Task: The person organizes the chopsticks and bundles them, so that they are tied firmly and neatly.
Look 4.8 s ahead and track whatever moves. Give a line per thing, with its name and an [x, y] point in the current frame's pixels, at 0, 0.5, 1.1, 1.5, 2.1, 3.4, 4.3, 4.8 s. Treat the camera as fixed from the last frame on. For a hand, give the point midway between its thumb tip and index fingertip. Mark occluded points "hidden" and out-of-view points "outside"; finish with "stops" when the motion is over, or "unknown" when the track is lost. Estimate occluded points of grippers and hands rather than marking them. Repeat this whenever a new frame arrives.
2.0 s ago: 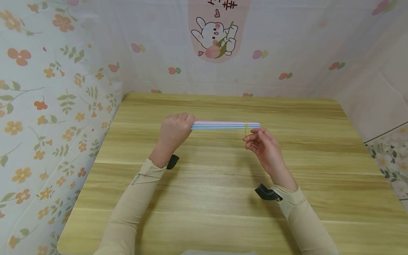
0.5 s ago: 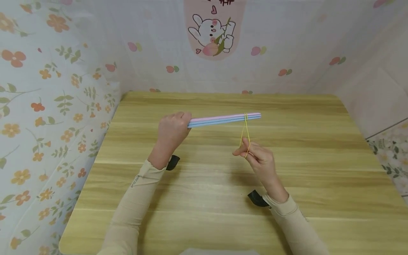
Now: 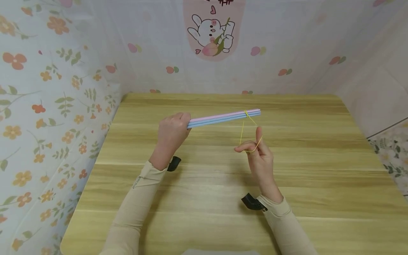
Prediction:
bundle of pink and blue chopsticks: [215, 119] [216, 121] [214, 123] [213, 126] [214, 127] stops
right hand: [258, 137] [261, 129] [263, 125] [259, 124] [251, 126] [253, 127] [250, 132] [247, 132]

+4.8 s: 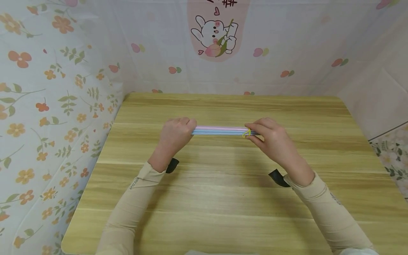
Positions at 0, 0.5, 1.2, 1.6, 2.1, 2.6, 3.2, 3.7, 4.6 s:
yellow rubber band: [249, 132] [248, 132] [247, 132] [247, 133] [246, 132] [244, 134] [242, 132] [242, 132] [239, 134]
right hand: [250, 133] [247, 133] [246, 132] [252, 135] [247, 134] [240, 134] [249, 134] [246, 134] [236, 133]

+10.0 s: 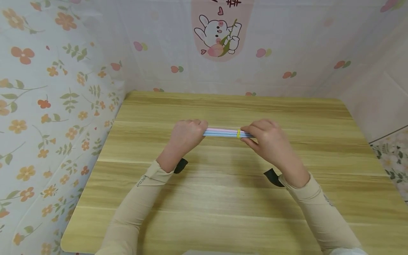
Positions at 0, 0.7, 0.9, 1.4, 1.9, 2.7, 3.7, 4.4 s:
right hand: [244, 136] [239, 135] [238, 134] [233, 134] [242, 136] [239, 135] stops

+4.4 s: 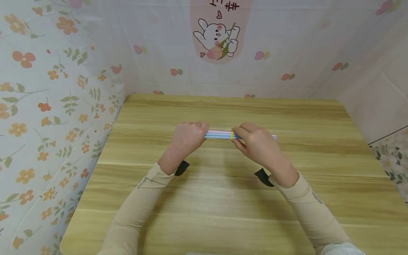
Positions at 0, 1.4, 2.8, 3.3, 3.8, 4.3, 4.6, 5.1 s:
yellow rubber band: [232, 135] [229, 135] [226, 136] [226, 135] [226, 134] [224, 135] stops
right hand: [235, 136] [233, 137] [224, 134] [232, 135] [230, 136] [225, 135] [221, 135] [227, 136]

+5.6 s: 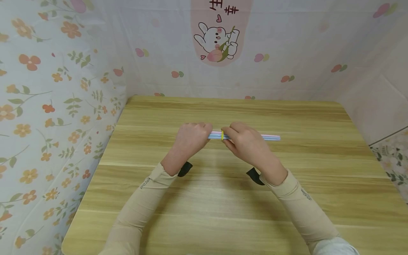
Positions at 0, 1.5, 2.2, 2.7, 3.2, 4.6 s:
bundle of pink and blue chopsticks: [230, 135] [222, 135] [224, 135] [225, 137] [224, 146] [219, 153]
yellow rubber band: [222, 135] [213, 135] [219, 135] [218, 137] [218, 146] [214, 153]
left hand: [209, 132] [205, 138] [197, 136] [197, 137] [199, 147] [196, 152]
right hand: [226, 136] [247, 138] [251, 139] [254, 141] [251, 149] [244, 157]

